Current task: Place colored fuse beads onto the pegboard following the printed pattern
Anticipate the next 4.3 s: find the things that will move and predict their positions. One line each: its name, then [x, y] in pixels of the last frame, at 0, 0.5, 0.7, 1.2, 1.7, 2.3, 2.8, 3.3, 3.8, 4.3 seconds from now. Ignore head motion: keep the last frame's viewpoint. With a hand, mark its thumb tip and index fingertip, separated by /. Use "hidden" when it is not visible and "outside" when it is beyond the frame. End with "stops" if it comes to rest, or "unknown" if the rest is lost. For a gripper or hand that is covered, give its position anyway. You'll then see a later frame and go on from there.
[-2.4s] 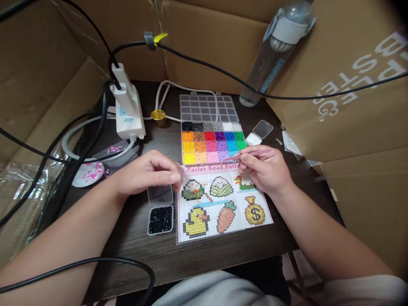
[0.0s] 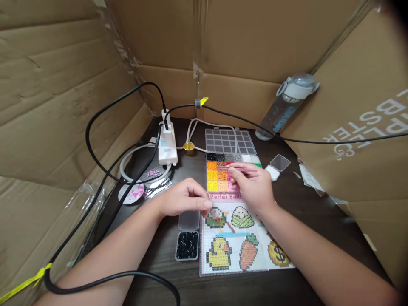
pink tweezers: [238, 167] [231, 173] [231, 173] [233, 173] [254, 203] [248, 207] [249, 206] [291, 175] [291, 173] [288, 177]
right hand: [228, 167]/[228, 166] [222, 173]/[223, 172] [222, 173]/[222, 173] [223, 172]/[223, 172] [244, 201]/[243, 201] [241, 207]/[240, 207] [241, 207]/[241, 206] [289, 171]/[291, 171] [294, 169]/[292, 170] [291, 169]/[289, 170]

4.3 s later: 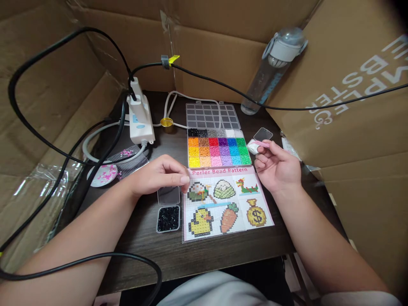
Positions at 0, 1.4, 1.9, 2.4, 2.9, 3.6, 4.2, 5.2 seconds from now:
pink tweezers: [265, 149] [264, 148] [261, 148] [256, 153] [254, 153] [253, 153] [242, 167] [237, 174]
right hand: [268, 141]/[266, 142] [266, 143]/[262, 143] [264, 143]/[261, 144] [256, 148]/[251, 149] [254, 148]/[250, 149] [253, 148]/[249, 150] [242, 166]/[235, 163] [230, 175]/[228, 176]

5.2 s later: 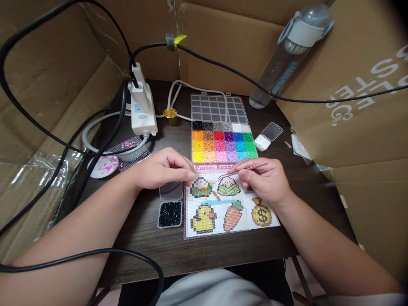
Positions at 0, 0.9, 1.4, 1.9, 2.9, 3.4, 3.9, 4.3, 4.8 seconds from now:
pink tweezers: [244, 170] [233, 175] [234, 174] [235, 173] [235, 165] [232, 174] stops
right hand: [236, 171]/[234, 171] [225, 178]/[222, 178] [227, 176]/[224, 176] [229, 174]/[226, 176] [231, 166]/[227, 166] [225, 177]/[222, 177] [229, 172]/[226, 172] [225, 177]/[222, 177] [227, 174]/[225, 175]

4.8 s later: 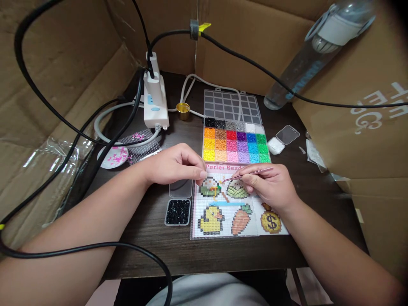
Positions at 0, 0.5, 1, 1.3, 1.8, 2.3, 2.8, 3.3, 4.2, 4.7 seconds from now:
pink tweezers: [247, 174] [246, 167] [279, 134] [253, 130] [252, 133] [250, 133] [253, 132] [252, 133] [253, 131] [240, 134]
right hand: [240, 175]/[237, 176] [239, 166]/[235, 168] [272, 132]/[264, 136] [246, 128]/[240, 129] [244, 131]/[239, 137] [244, 130]/[238, 134] [246, 129]/[240, 134] [245, 130]/[240, 132] [247, 128]/[240, 133] [232, 135]/[227, 135]

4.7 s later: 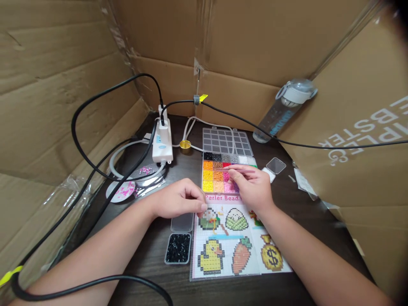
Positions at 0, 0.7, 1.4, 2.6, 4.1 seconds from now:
pink tweezers: [236, 169] [291, 152] [240, 168] [232, 167] [250, 213]
right hand: [230, 170]/[226, 169] [288, 146]/[280, 153] [231, 166]/[227, 166] [223, 166]/[221, 167] [240, 213]/[236, 214]

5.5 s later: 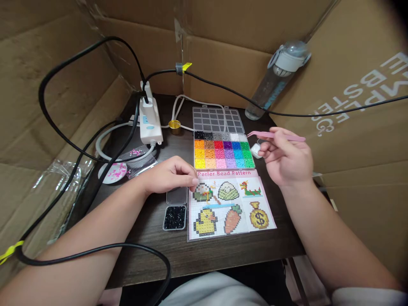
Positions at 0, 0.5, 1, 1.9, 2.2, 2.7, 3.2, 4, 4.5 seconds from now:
pink tweezers: [274, 136] [220, 144] [219, 145] [219, 145] [218, 145] [218, 145] [219, 144] [219, 144] [229, 142]
right hand: [272, 131]/[267, 132] [212, 144]/[209, 143] [212, 145]/[208, 144] [210, 145]/[207, 146] [210, 143]/[207, 145] [210, 144]/[207, 144] [211, 143]/[208, 144] [211, 143]/[208, 144] [220, 138]/[216, 140]

